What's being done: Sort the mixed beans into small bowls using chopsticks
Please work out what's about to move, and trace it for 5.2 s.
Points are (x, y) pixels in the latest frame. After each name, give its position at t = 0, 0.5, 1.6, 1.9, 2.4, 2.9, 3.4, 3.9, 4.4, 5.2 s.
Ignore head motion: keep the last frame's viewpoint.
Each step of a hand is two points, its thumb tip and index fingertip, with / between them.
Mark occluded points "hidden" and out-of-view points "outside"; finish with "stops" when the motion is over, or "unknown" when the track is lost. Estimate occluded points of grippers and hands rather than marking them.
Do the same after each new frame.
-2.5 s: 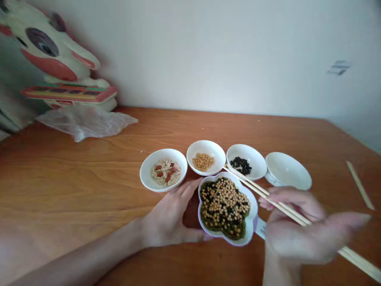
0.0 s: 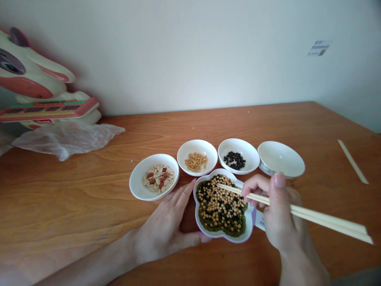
right hand: (279, 178)/(245, 203) (266, 177)/(242, 200) (279, 180)/(245, 205) (284, 181)/(248, 205) (277, 179)/(246, 204) (338, 197)/(259, 204) (306, 183)/(245, 188) (287, 177)/(248, 198) (280, 174)/(246, 194) (279, 173)/(247, 196)

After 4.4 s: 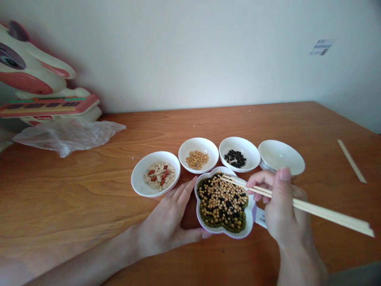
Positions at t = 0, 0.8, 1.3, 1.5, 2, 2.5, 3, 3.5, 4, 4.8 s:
pair of wooden chopsticks: (286, 200) (288, 200) (285, 199) (278, 197) (280, 198) (280, 199) (272, 195) stops
right hand: (282, 171)/(247, 191) (281, 170)/(248, 192) (356, 187)/(263, 191) (306, 173)/(246, 184) (299, 169)/(244, 183) (301, 170)/(245, 189) (287, 167)/(241, 193) (278, 169)/(238, 191) (283, 170)/(239, 194) (276, 169)/(238, 193)

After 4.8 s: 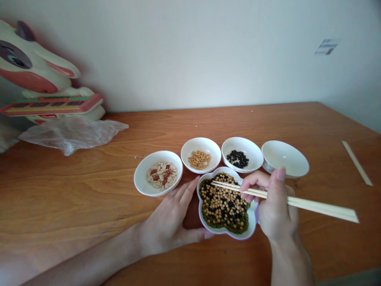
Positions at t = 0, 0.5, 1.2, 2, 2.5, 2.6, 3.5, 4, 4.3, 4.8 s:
pair of wooden chopsticks: (276, 197) (282, 201) (279, 202) (281, 201) (281, 202) (282, 202) (287, 206) (279, 203) stops
right hand: (281, 171)/(241, 194) (288, 174)/(245, 197) (276, 176)/(243, 198) (280, 174)/(245, 198) (279, 176)/(244, 198) (279, 175)/(245, 199) (284, 179)/(246, 200) (277, 177)/(244, 200) stops

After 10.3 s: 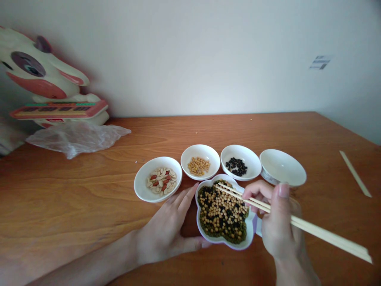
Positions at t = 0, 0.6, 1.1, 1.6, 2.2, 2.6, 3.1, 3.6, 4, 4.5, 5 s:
pair of wooden chopsticks: (281, 214) (280, 213) (276, 213) (279, 214) (274, 212) (273, 212) (272, 213) (273, 212) (276, 213) (272, 211) (272, 212)
right hand: (280, 187)/(243, 206) (277, 186)/(244, 206) (295, 191)/(240, 199) (289, 188)/(242, 198) (272, 184)/(240, 203) (270, 185)/(242, 207) (269, 185)/(239, 205) (269, 184)/(239, 204) (276, 186)/(242, 206) (271, 184)/(239, 203) (266, 183)/(240, 204)

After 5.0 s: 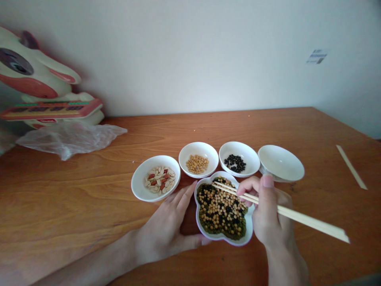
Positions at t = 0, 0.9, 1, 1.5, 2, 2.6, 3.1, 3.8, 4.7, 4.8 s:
pair of wooden chopsticks: (271, 207) (283, 211) (282, 211) (275, 208) (277, 210) (276, 210) (282, 212) (274, 209) (283, 212) (282, 212)
right hand: (264, 178)/(239, 200) (284, 183)/(245, 203) (282, 183)/(244, 203) (268, 181)/(241, 201) (270, 182)/(242, 202) (269, 184)/(242, 204) (278, 185)/(245, 205) (284, 184)/(237, 195) (292, 185)/(247, 202) (282, 184)/(245, 204)

